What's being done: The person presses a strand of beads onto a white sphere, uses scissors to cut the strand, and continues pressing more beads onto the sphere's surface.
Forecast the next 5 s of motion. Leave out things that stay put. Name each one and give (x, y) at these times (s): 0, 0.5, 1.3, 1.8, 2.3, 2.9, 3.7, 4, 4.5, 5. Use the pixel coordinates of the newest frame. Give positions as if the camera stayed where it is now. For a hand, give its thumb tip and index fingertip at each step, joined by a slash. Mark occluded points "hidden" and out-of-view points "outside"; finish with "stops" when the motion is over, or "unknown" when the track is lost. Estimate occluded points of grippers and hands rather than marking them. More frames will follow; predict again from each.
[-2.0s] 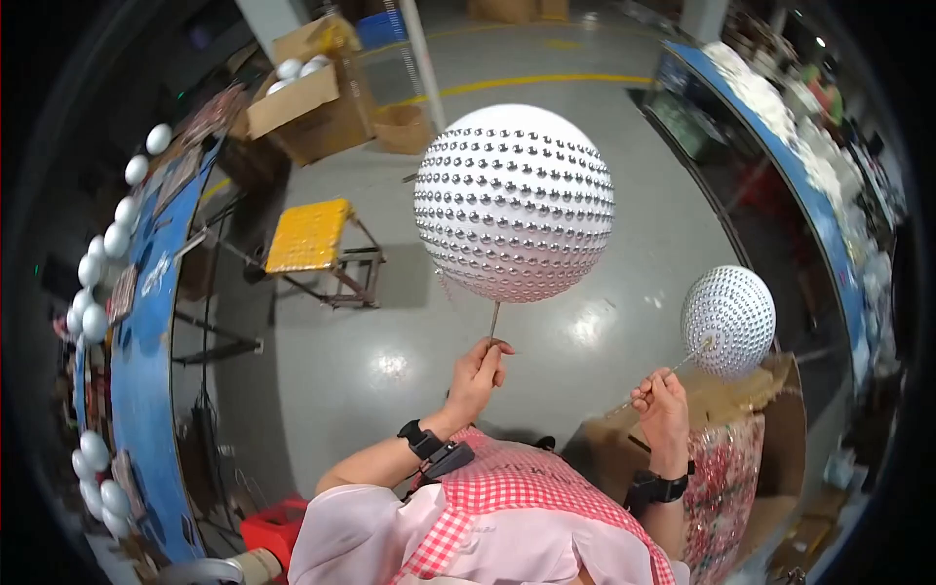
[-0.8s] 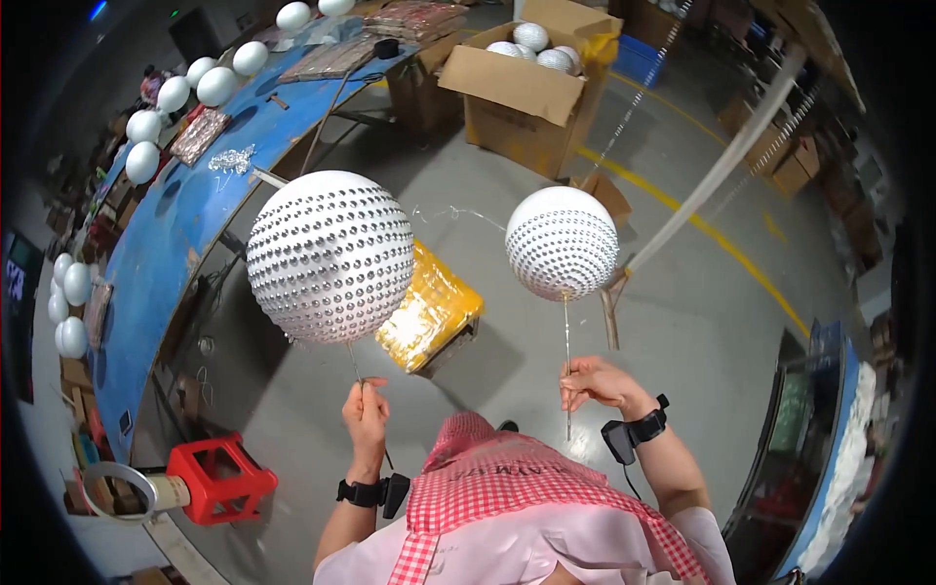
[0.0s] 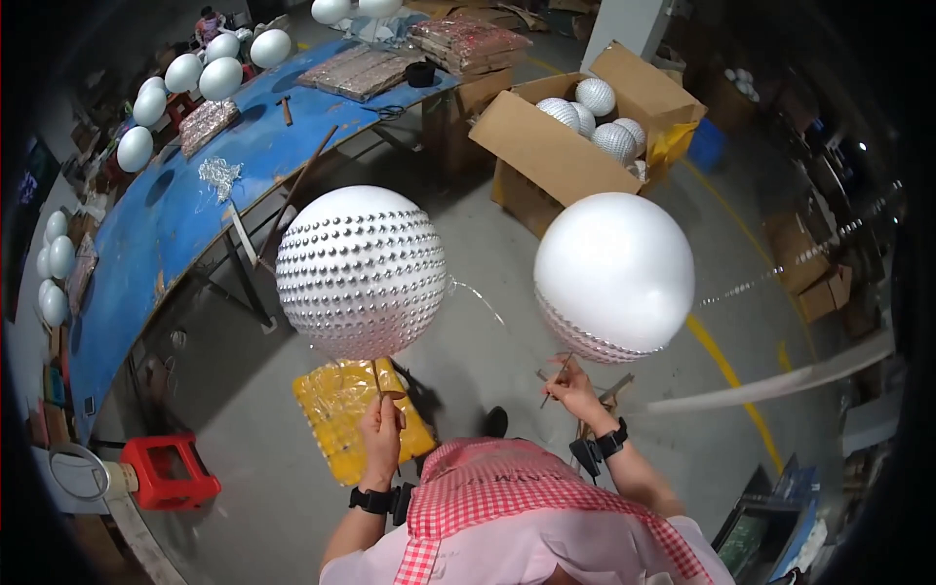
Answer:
white sphere mostly covered in silver beads: (361, 273) (430, 112) (397, 26) (362, 43) (351, 55) (363, 53) (359, 57) (360, 57) (361, 56) (372, 49)
white sphere on a stick, partly beaded: (614, 276) (609, 108) outside outside outside outside outside (372, 10) stops
strand of silver beads: (474, 295) (475, 166) (404, 53) (390, 43) (377, 51) (386, 50) hidden hidden hidden (351, 71)
left hand: (388, 397)/(403, 398) (433, 187)/(444, 192) (387, 51)/(392, 56) (373, 47)/(377, 49) (366, 55)/(370, 57) (375, 52)/(381, 55) (371, 56)/(377, 58) (372, 55)/(378, 58) (372, 59)/(375, 63) (364, 68)/(364, 73)
right hand: (551, 382)/(549, 374) (546, 175)/(541, 175) (465, 14)/(463, 17) (380, 2)/(380, 8) (363, 14)/(362, 20) (371, 21)/(371, 25) (360, 7)/(360, 11) (362, 30)/(365, 33) (370, 31)/(368, 29) (388, 45)/(380, 54)

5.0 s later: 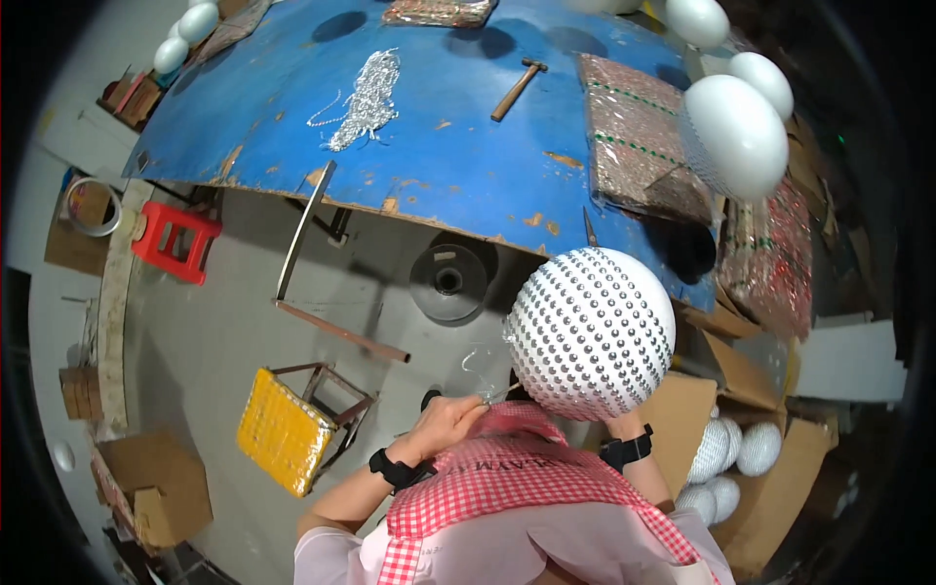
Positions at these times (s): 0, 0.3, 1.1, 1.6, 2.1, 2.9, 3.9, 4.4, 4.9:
white sphere mostly covered in silver beads: (591, 333) (529, 451) (557, 549) (586, 534) (592, 556) (627, 516) (625, 539) (619, 554) (621, 542)
strand of silver beads: (480, 358) (393, 440) (450, 547) (472, 531) (593, 554) (576, 540) (534, 574) outside (522, 558)
left hand: (484, 410)/(477, 412) (385, 487)/(400, 474) (437, 554)/(444, 552) (470, 550)/(472, 546) (499, 561)/(508, 539) (524, 563)/(543, 531) (502, 578)/(551, 553) (499, 572)/(542, 554) (502, 551)/(543, 558)
right hand: (624, 353)/(599, 337) (559, 474)/(538, 444) (587, 551)/(581, 515) (590, 552)/(576, 519) (617, 556)/(609, 530) (618, 534)/(618, 504) (514, 572)/(517, 557) (524, 579)/(518, 572) (523, 570)/(529, 558)

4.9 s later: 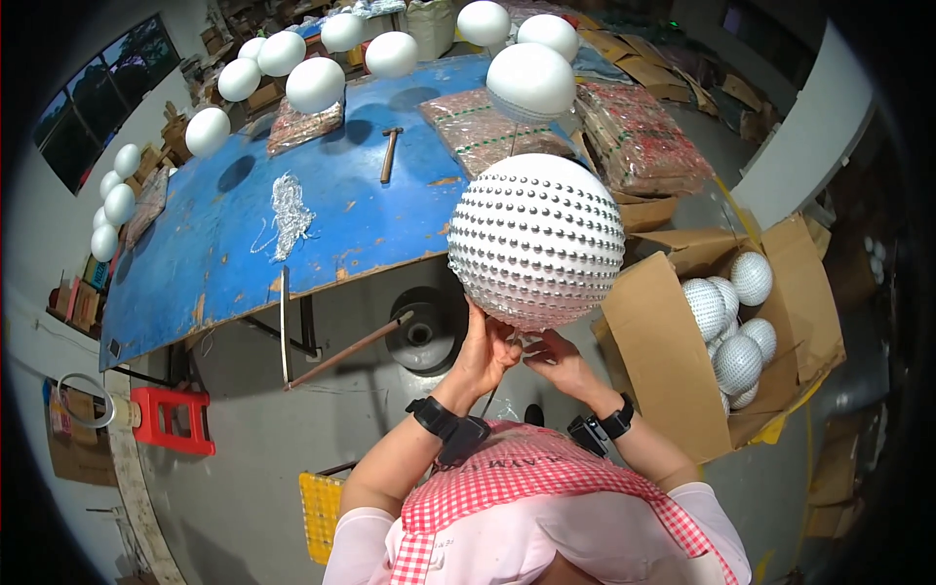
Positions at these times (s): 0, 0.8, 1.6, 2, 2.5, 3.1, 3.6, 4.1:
white sphere mostly covered in silver beads: (535, 241) (520, 233) (473, 246) (440, 270) (454, 318) (485, 424) (419, 403) (415, 267)
strand of silver beads: (519, 342) (500, 257) (497, 361) (532, 340) (563, 430) (556, 440) (480, 460) (464, 388)
left hand: (467, 295)/(518, 311) (455, 309)/(467, 285) (418, 301)/(446, 309) (425, 322)/(402, 312) (434, 383)/(391, 341) (449, 486)/(404, 433) (409, 453)/(387, 371) (399, 330)/(390, 244)
right hand: (530, 354)/(525, 341) (505, 326)/(504, 311) (548, 394)/(550, 391) (591, 424)/(592, 420) (579, 475)/(573, 467) (520, 484)/(518, 465) (543, 472)/(561, 452) (514, 395)/(530, 386)

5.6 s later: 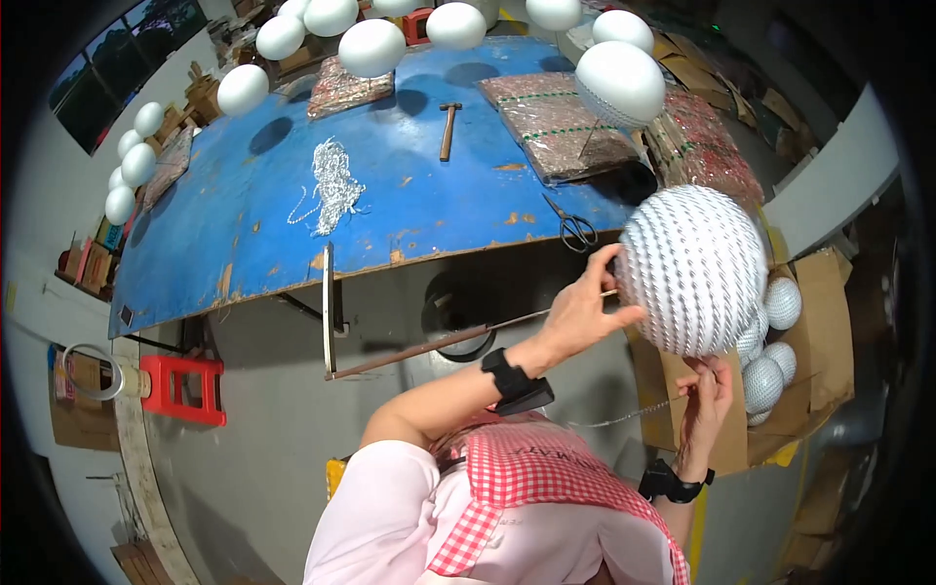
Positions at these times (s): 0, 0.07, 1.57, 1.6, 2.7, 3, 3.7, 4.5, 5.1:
white sphere mostly covered in silver beads: (692, 271) (681, 268) (710, 277) (711, 278) (723, 301) (730, 310) (732, 315) (730, 309) (729, 294)
strand of silver beads: (636, 414) (649, 406) (726, 355) (729, 359) (748, 377) (731, 378) (737, 366) (730, 353) (722, 326)
left hand: (645, 326)/(619, 253) (634, 312)/(602, 254) (708, 340)/(724, 286) (707, 340)/(725, 287) (707, 342)/(737, 317) (715, 342)/(741, 322) (716, 318)/(738, 311) (716, 307)/(734, 301) (713, 272)/(727, 253)
right hand: (709, 375)/(710, 362) (704, 363)/(702, 354) (729, 377)/(723, 384) (733, 382)/(726, 389) (752, 405)/(745, 403) (737, 405)/(725, 410) (744, 385)/(734, 387) (737, 367)/(727, 376) (730, 338)/(720, 350)

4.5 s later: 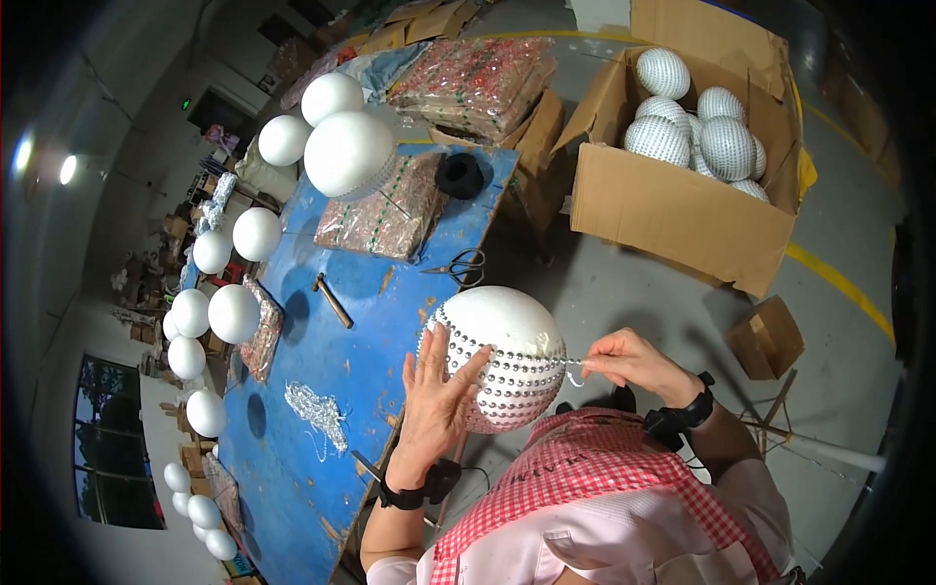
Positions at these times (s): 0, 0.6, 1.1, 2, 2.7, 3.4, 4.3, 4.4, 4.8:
white sphere mostly covered in silver beads: (493, 358) (469, 357) (466, 361) (447, 363) (418, 372) (431, 337) (456, 295) stops
strand of silver beads: (565, 361) (518, 361) (518, 366) (492, 355) (467, 355) (473, 323) (492, 290) (490, 288) (487, 279)
left hand: (468, 385)/(484, 352) (426, 372)/(415, 343) (477, 393)/(490, 363) (468, 390)/(428, 339) (405, 379)/(409, 351) (426, 360)/(426, 321) (472, 321)/(469, 281) (470, 321)/(468, 282) (477, 317)/(467, 274)
right hand: (586, 365)/(585, 381) (536, 364)/(543, 379) (533, 373)/(549, 390) (508, 357)/(527, 373) (481, 358)/(493, 374) (488, 320)/(500, 338) (505, 287)/(521, 303) (504, 286)/(517, 299) (505, 280)/(498, 271)

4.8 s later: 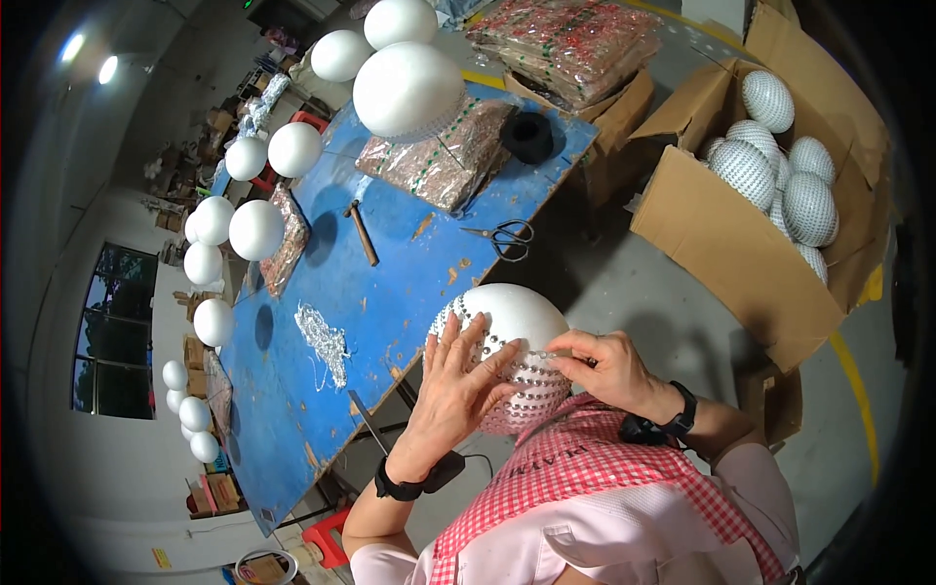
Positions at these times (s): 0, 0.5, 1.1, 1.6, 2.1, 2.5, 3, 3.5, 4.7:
white sphere mostly covered in silver beads: (500, 358) (503, 359) (499, 380) (497, 381) (497, 381) (503, 381) (514, 379) (517, 376) (494, 389)
strand of silver beads: (538, 354) (543, 356) (542, 369) (542, 380) (544, 378) (549, 382) (563, 381) (559, 376) (522, 380)
left hand: (513, 394)/(517, 344) (510, 386)/(520, 339) (498, 385)/(497, 344) (503, 395)/(517, 366) (502, 398)/(524, 372) (505, 400)/(533, 372) (530, 406)/(533, 366) (528, 398)/(545, 368) (495, 397)/(516, 377)
right hand: (558, 363)/(554, 349) (557, 365)/(562, 375) (561, 376)/(568, 392) (559, 392)/(564, 401) (561, 382)/(571, 380) (565, 387)/(572, 403) (584, 390)/(591, 394) (582, 388)/(578, 379) (558, 397)/(539, 386)

